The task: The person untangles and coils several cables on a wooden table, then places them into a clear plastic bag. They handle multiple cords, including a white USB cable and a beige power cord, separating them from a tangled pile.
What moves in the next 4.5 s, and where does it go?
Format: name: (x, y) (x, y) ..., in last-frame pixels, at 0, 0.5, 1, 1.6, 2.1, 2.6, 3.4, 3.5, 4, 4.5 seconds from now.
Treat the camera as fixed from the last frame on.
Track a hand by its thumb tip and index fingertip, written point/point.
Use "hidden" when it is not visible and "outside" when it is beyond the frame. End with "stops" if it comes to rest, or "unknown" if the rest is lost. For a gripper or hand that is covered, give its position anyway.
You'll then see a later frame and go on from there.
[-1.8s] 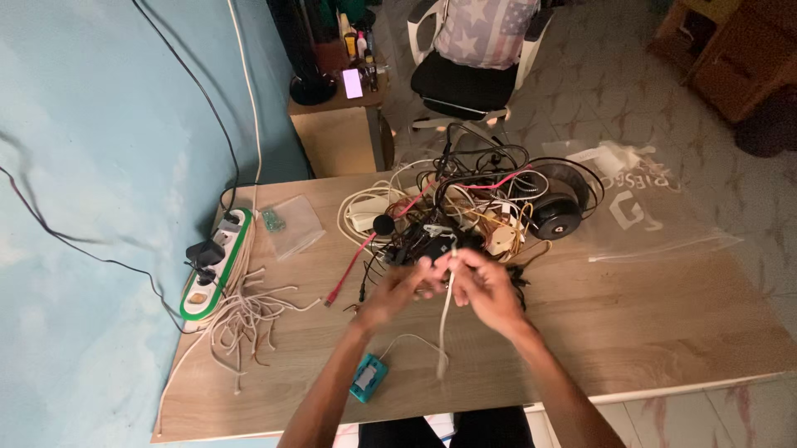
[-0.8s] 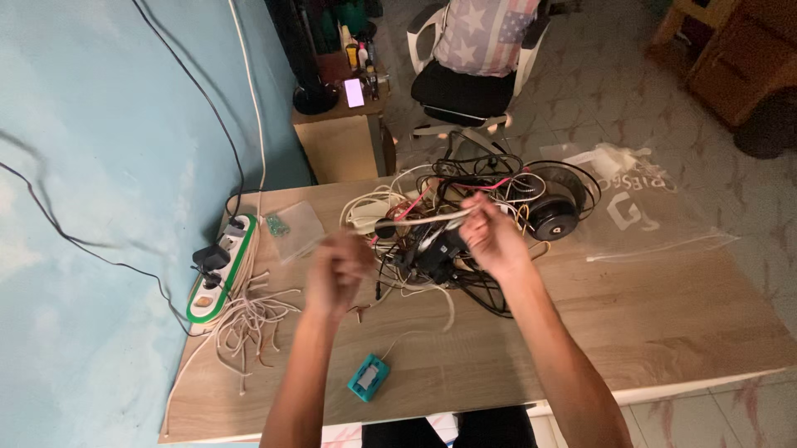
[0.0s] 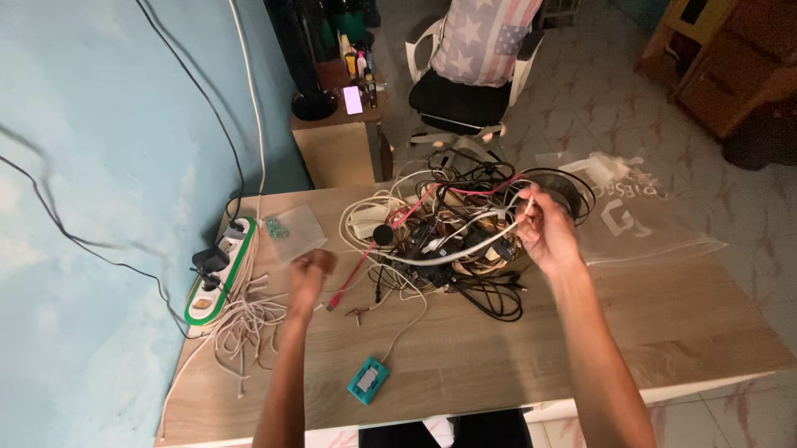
white power cord with teal socket box: (386, 258) (368, 305) (375, 240) (430, 304) (464, 309) (474, 312) (527, 325) (533, 324) (537, 314) (533, 314)
left hand: (323, 250)/(331, 252) (448, 233)/(458, 247) (356, 238)/(364, 246) (463, 293)/(466, 301) (467, 310)/(464, 320) (496, 314)/(496, 322) (517, 328)/(524, 332) (517, 328)/(527, 329) (519, 319)/(523, 321) (521, 317)/(509, 327)
right hand: (534, 187)/(519, 196) (475, 187)/(463, 185) (515, 196)/(499, 199) (516, 260)/(503, 256) (656, 281)/(645, 279) (589, 293)/(567, 287) (644, 300)/(630, 305) (673, 296)/(652, 299) (602, 291)/(588, 291) (597, 294)/(573, 293)

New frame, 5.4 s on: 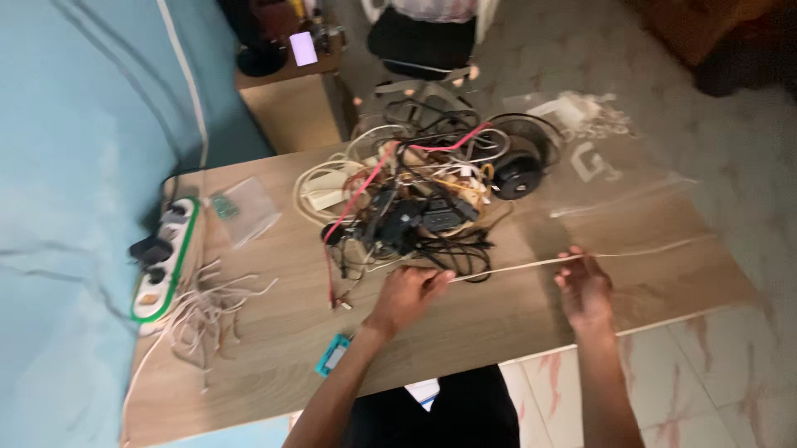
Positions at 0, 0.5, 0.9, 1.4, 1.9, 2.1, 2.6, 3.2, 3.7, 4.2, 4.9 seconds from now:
white power cord with teal socket box: (511, 269) (510, 268) (516, 261) (535, 271) (518, 286) (515, 281) (508, 287) (521, 283) (524, 279) (522, 273) (518, 281)
left hand: (450, 277)/(434, 290) (447, 291)/(436, 291) (440, 285)/(427, 294) (408, 316)/(405, 301) (383, 333)/(375, 309) (383, 329)/(370, 306) (350, 325)/(344, 313) (345, 324)/(346, 312) (511, 311)/(519, 286) (539, 307)/(532, 280) (654, 258)/(653, 228)
right hand: (587, 254)/(570, 249) (561, 254)/(544, 250) (544, 254)/(529, 251) (587, 260)/(576, 254) (527, 287)/(539, 269) (418, 335)/(413, 307) (393, 346)/(396, 308) (522, 296)/(538, 258) (536, 290)/(555, 257) (594, 270)/(607, 240) (589, 288)/(610, 257)

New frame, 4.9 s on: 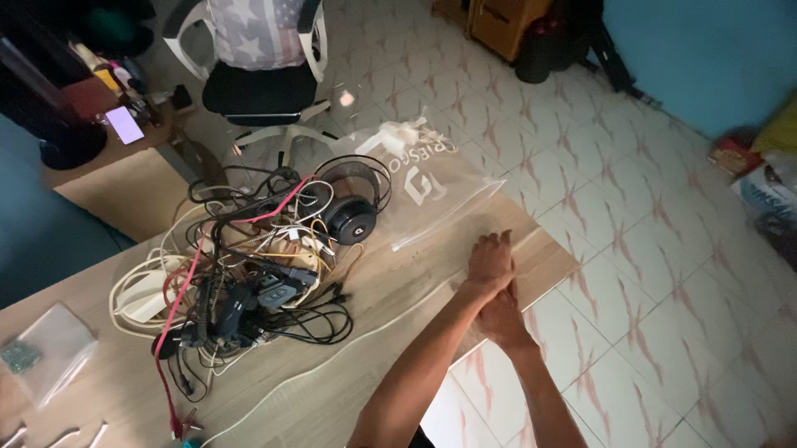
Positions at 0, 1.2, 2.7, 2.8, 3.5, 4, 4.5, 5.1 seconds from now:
white power cord with teal socket box: (405, 314) (364, 308) (364, 332) (362, 332) (349, 367) (271, 399) (279, 399) (289, 392)
left hand: (512, 258)/(505, 231) (239, 317)/(251, 331) (202, 436)/(200, 428) (205, 433)/(199, 428) (195, 442)/(191, 434) (184, 443)/(187, 434) (201, 443)/(189, 434) (208, 438)/(196, 426)
right hand: (467, 302)/(476, 267) (463, 289)/(472, 259) (496, 261)/(503, 241) (496, 258)/(503, 237) (425, 255)/(424, 247) (257, 412)/(247, 401) (257, 426)/(249, 413) (384, 347)/(382, 340)

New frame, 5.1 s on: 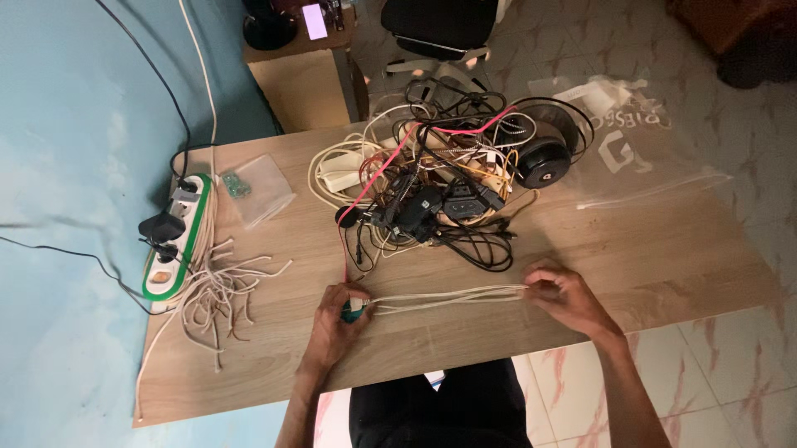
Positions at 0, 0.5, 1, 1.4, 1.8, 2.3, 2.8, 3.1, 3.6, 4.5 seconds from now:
white power cord with teal socket box: (436, 300) (437, 291) (430, 283) (420, 293) (398, 296) (386, 303) (388, 303) (390, 302) (397, 302) (401, 303)
left hand: (371, 309)/(365, 297) (376, 310)/(368, 300) (376, 307)/(368, 298) (373, 305)/(365, 296) (374, 308)/(367, 297) (370, 311)/(365, 296) (377, 312)/(368, 299) (379, 313)/(369, 302) (401, 320)/(394, 290) (391, 318)/(398, 302)
right hand: (526, 296)/(524, 288) (543, 261)/(524, 264) (512, 256)/(505, 248) (468, 259)/(455, 240) (439, 275)/(420, 268) (405, 306)/(398, 292) (409, 312)/(408, 300) (415, 313)/(416, 306) (414, 309)/(414, 302) (428, 308)/(431, 292)

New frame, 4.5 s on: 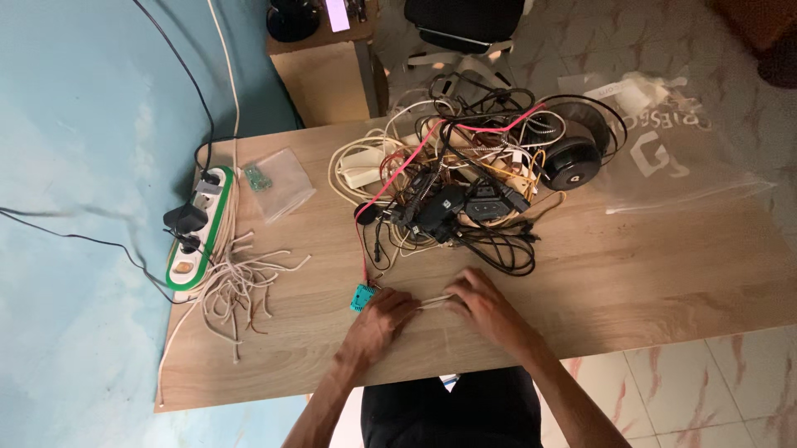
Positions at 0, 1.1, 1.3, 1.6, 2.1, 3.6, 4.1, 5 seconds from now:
white power cord with teal socket box: (421, 304) (420, 300) (417, 309) (419, 299) (399, 291) (319, 276) (354, 277) (271, 277)
left hand: (410, 318)/(417, 302) (415, 311)/(416, 298) (410, 300)/(414, 301) (431, 314)/(428, 307) (414, 297)/(411, 318) (316, 280)/(326, 308) (353, 282)/(362, 306) (268, 289)/(288, 314)
right hand: (448, 310)/(451, 293) (444, 290)/(439, 283) (446, 283)/(440, 279) (439, 275)/(431, 269) (427, 266)/(417, 260) (290, 237)/(310, 245) (332, 222)/(355, 243) (264, 216)/(262, 239)

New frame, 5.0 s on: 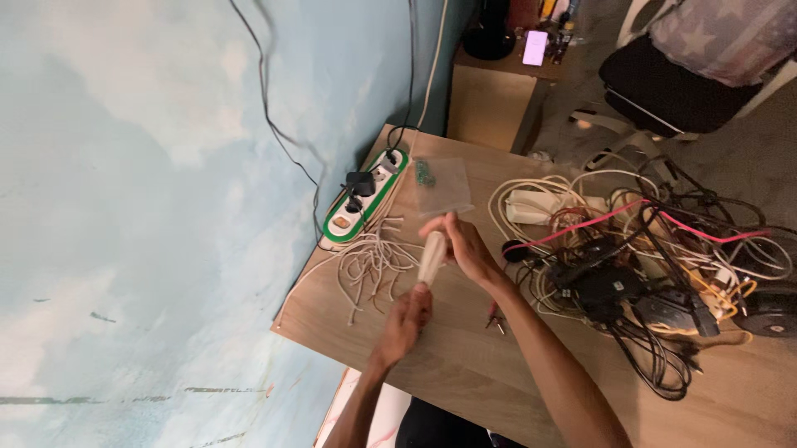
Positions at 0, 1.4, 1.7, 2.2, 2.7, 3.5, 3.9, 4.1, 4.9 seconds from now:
white power cord with teal socket box: (425, 276) (419, 268) (447, 274) (482, 283) (485, 277) (501, 281) (501, 285) (501, 287) (545, 335)
short white tie wire: hidden (467, 259) (480, 271) (481, 281) (470, 275) (477, 286) (478, 285) (481, 287) (540, 325)
left hand: (419, 286)/(424, 316) (413, 268)/(417, 294) (440, 276)/(444, 299) (477, 287)/(489, 298) (475, 279)/(476, 278) (490, 291)/(488, 283) (480, 284)/(483, 289) (482, 285)/(486, 290) (531, 328)/(529, 332)
right hand: (444, 221)/(428, 238) (478, 246)/(475, 256) (486, 270)/(482, 270) (484, 282)/(471, 273) (494, 288)/(483, 283) (504, 288)/(495, 294) (506, 287)/(503, 289) (504, 298)/(497, 301) (553, 305)/(550, 299)

